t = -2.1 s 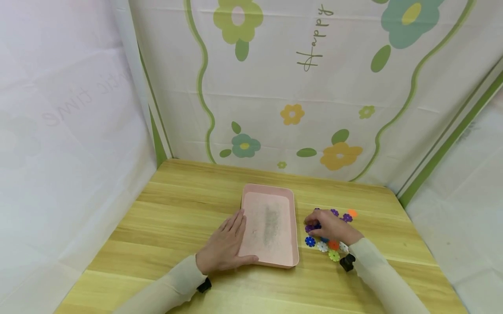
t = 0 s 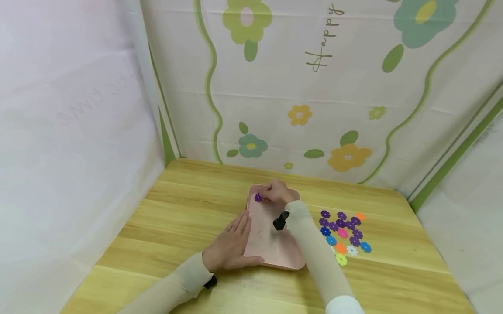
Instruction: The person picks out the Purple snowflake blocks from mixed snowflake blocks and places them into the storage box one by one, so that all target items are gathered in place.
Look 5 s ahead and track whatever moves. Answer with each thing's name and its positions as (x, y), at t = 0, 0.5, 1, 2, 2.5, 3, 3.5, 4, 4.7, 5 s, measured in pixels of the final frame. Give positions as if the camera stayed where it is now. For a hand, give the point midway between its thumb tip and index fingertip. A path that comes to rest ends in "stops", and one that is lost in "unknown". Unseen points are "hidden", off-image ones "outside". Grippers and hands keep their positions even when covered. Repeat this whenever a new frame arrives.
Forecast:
purple snowflake block: (325, 214) (325, 214) (325, 214) (325, 214) (325, 213) (325, 214) (318, 205) (292, 202) (259, 206) (257, 208)
right hand: (261, 198) (267, 197) (293, 198) (328, 215) (325, 216) (326, 218) (321, 204) (295, 202) (262, 205) (260, 206)

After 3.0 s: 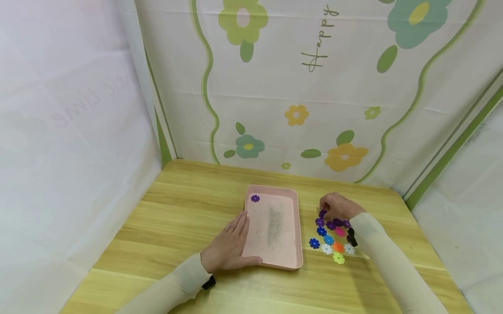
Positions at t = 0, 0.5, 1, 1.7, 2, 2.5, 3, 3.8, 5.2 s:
purple snowflake block: (322, 213) (315, 204) (290, 202) (256, 206) (254, 208) stops
right hand: (323, 217) (318, 204) (292, 201) (259, 205) (258, 206) (258, 207) (279, 203) (319, 219) (319, 221)

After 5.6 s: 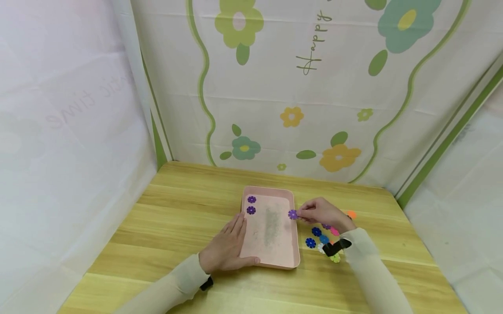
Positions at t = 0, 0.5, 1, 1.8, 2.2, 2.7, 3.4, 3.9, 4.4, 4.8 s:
purple snowflake block: (292, 215) (260, 218) (251, 221) stops
right hand: (298, 215) (265, 217) (254, 222) (269, 213) (297, 207) (338, 209) (351, 219) (351, 222) (355, 223) (346, 221)

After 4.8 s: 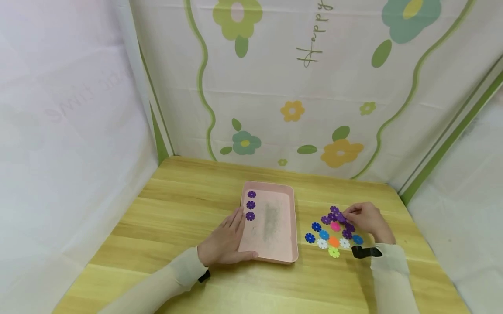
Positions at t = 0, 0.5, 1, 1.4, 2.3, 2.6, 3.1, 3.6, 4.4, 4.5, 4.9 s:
purple snowflake block: (340, 216) (302, 215) (264, 225) (251, 229) stops
right hand: (346, 217) (306, 215) (266, 224) (254, 226) (260, 221) (289, 212) (336, 210) (352, 223) (354, 232) stops

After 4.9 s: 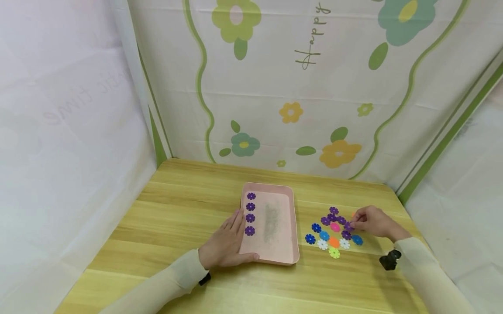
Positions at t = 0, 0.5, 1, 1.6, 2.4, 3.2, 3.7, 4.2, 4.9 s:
purple snowflake block: (349, 225) (318, 227) (282, 236) (255, 244) (249, 246) stops
right hand: (353, 228) (325, 228) (286, 236) (257, 242) (255, 244) (318, 208) (334, 207) (334, 211) (334, 206)

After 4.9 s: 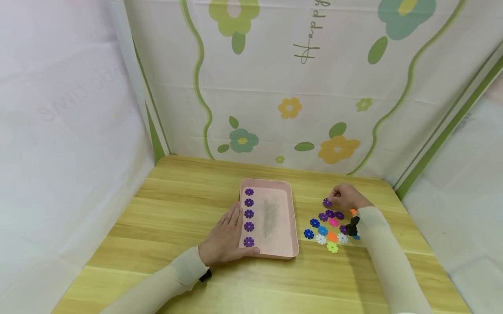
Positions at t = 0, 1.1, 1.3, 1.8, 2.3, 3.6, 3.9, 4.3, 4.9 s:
purple snowflake block: (328, 202) (280, 189) (276, 190) (275, 194) stops
purple snowflake block: (340, 215) (340, 215) (340, 215) (340, 215) (340, 215) (340, 215) (341, 216) (341, 215) (329, 212)
right hand: (332, 202) (283, 187) (278, 189) (275, 192) (279, 189) (342, 220) (340, 219) (340, 220) (333, 211)

